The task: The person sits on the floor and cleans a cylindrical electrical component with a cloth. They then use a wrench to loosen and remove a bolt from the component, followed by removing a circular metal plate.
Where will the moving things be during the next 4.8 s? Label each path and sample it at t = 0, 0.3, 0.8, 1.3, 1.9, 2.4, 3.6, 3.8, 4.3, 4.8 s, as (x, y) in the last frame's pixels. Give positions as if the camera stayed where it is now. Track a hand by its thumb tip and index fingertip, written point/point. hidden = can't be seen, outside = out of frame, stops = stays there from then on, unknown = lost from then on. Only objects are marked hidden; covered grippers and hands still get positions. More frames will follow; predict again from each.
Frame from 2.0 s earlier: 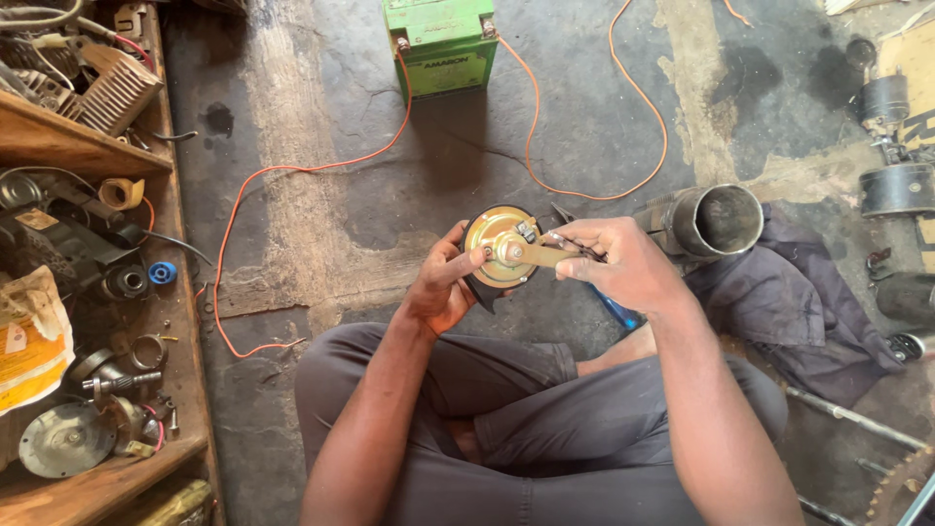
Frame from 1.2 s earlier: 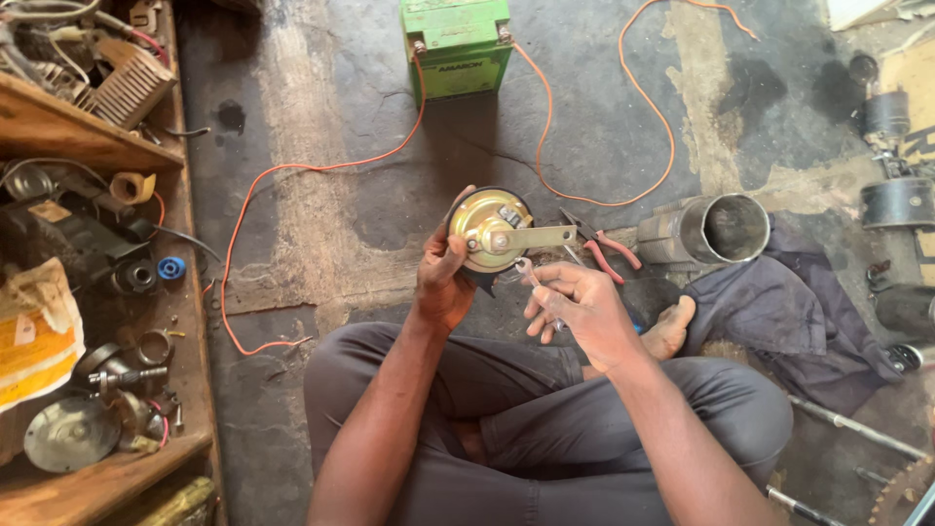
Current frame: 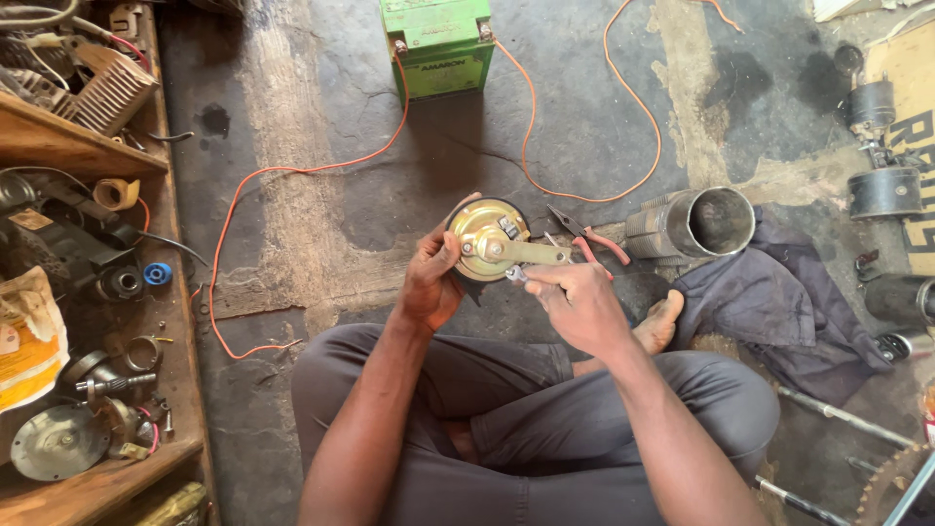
gold horn cover with bracket: (488, 241) (468, 225) (474, 223) (476, 224) (481, 236) (471, 225) (471, 223) (478, 228) (469, 220) (471, 223)
black horn body with diaphragm plate: (473, 283) (459, 272) (465, 270) (467, 271) (467, 280) (462, 272) stops
small steel wrench: (535, 279) (544, 268) (519, 284) (516, 286) (533, 271) (519, 284) (513, 285) (531, 262) (528, 265) (515, 283)
left hand: (452, 232)/(479, 197) (424, 227)/(453, 197) (437, 225)/(455, 190) (442, 227)/(454, 186) (439, 224)/(470, 198) (430, 223)/(454, 192) (428, 223)/(454, 186) (436, 222)/(462, 188) (424, 221)/(454, 193) (429, 222)/(452, 188)
right hand: (535, 279)/(524, 268) (539, 272)/(527, 269) (521, 279)/(505, 277) (516, 285)/(504, 265) (547, 270)/(539, 270) (524, 284)/(514, 277) (512, 287)/(507, 272) (547, 267)/(535, 259) (542, 264)/(536, 261) (513, 288)/(511, 274)

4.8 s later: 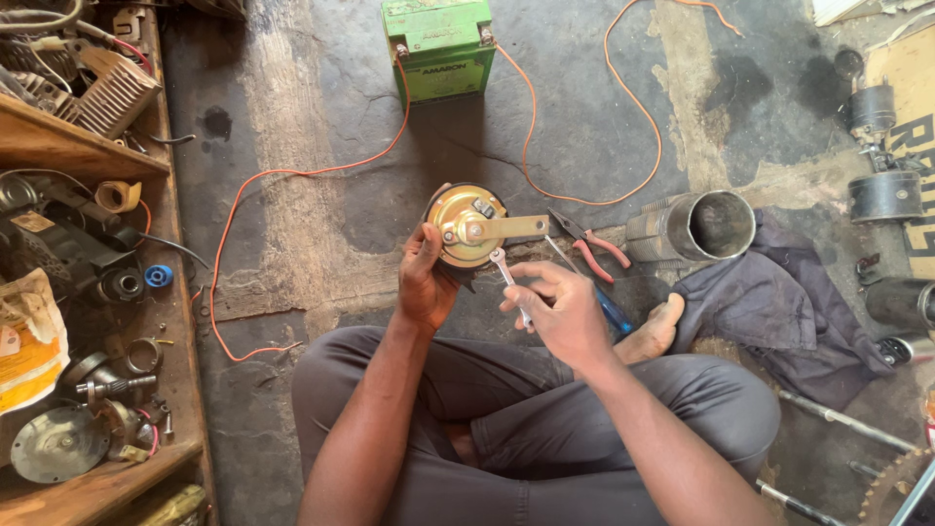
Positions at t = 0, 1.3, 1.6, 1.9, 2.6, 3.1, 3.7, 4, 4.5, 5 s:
small steel wrench: (513, 286) (511, 279) (522, 264) (562, 255) (505, 286) (567, 257) (514, 271) (505, 283) (558, 248) (536, 251)
left hand: (427, 226)/(450, 193) (416, 224)/(446, 197) (425, 223)/(455, 205) (427, 226)/(455, 195) (421, 224)/(445, 204) (425, 223)/(455, 203) (417, 222)/(443, 192) (422, 223)/(443, 187) (427, 222)/(455, 195) (439, 222)/(471, 211)
right hand: (510, 291)/(509, 277) (516, 285)/(510, 273) (540, 270)/(534, 262) (568, 253)/(559, 247) (506, 292)/(499, 275) (565, 251)/(555, 242) (520, 276)/(514, 266) (507, 286)/(500, 270) (551, 249)/(541, 236) (496, 260)/(511, 234)

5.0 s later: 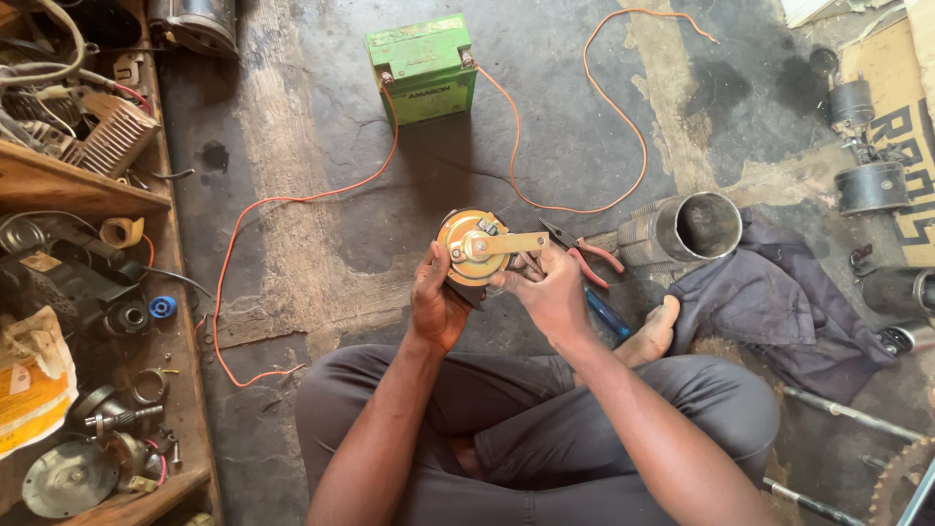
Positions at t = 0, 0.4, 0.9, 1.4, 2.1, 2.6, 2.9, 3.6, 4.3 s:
gold horn cover with bracket: (475, 245) (465, 244) (474, 247) (469, 246) (473, 248) (472, 249) (472, 248) (419, 230) (504, 259)
black horn body with diaphragm plate: (467, 291) (460, 290) (467, 292) (465, 291) (468, 295) (467, 296) (468, 295) (413, 265) (475, 267)
small steel wrench: (530, 266) (549, 260) (540, 276) (544, 273) (542, 276) (539, 279) (532, 283) (516, 274) hidden
left hand: (434, 242)/(465, 230) (421, 242)/(455, 225) (436, 246)/(464, 229) (426, 243)/(461, 230) (432, 246)/(465, 232) (431, 244)/(464, 234) (434, 246)/(462, 231) (411, 242)/(401, 210) (505, 298)/(489, 246)
right hand: (491, 276)/(505, 250) (525, 251)/(530, 265) (498, 272)/(507, 262) (509, 262)/(516, 256) (505, 269)/(509, 260) (509, 268)/(506, 259) (501, 270)/(507, 259) (516, 238)/(492, 236) (515, 239)/(478, 236)

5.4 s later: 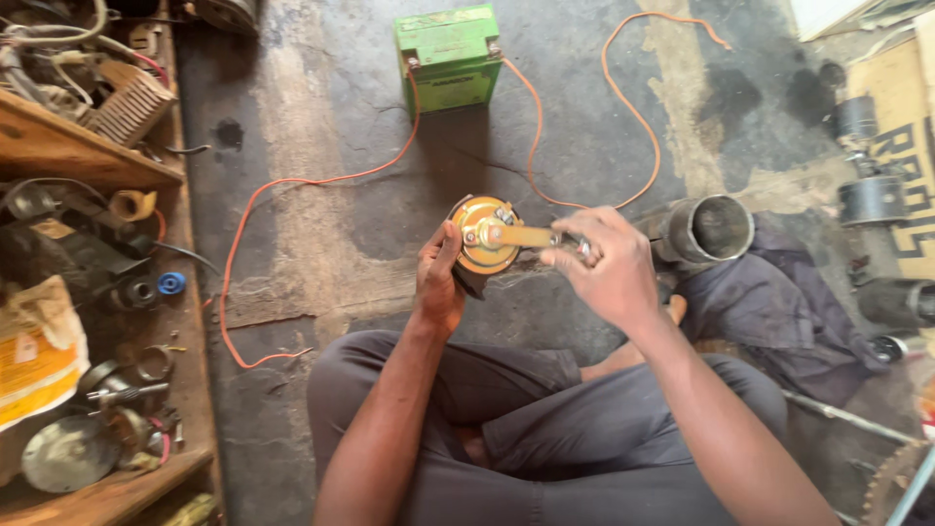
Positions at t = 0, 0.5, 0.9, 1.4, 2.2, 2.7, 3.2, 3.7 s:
gold horn cover with bracket: (488, 235) (518, 261) (522, 264) (522, 263) (574, 230) (541, 281) (561, 289) hidden
black horn body with diaphragm plate: (472, 276) (493, 293) (495, 294) (493, 292) (520, 293) (496, 273) (498, 269) (508, 269)
small steel wrench: (579, 247) (555, 269) (545, 270) (551, 267) (593, 273) (559, 254) (563, 241) (535, 273)
left hand: (450, 226)/(472, 211) (481, 236)/(513, 239) (484, 237)/(516, 249) (481, 235)/(515, 245) (522, 267)/(528, 264) (491, 244)/(495, 241) (487, 239)/(499, 242) (493, 246)/(500, 233)
right hand: (548, 255)/(561, 221) (534, 284)/(539, 243) (533, 288)/(533, 248) (537, 281)/(539, 242) (590, 231)/(577, 237) (561, 267)/(559, 278) (541, 251)/(549, 241) (520, 270)/(525, 266)

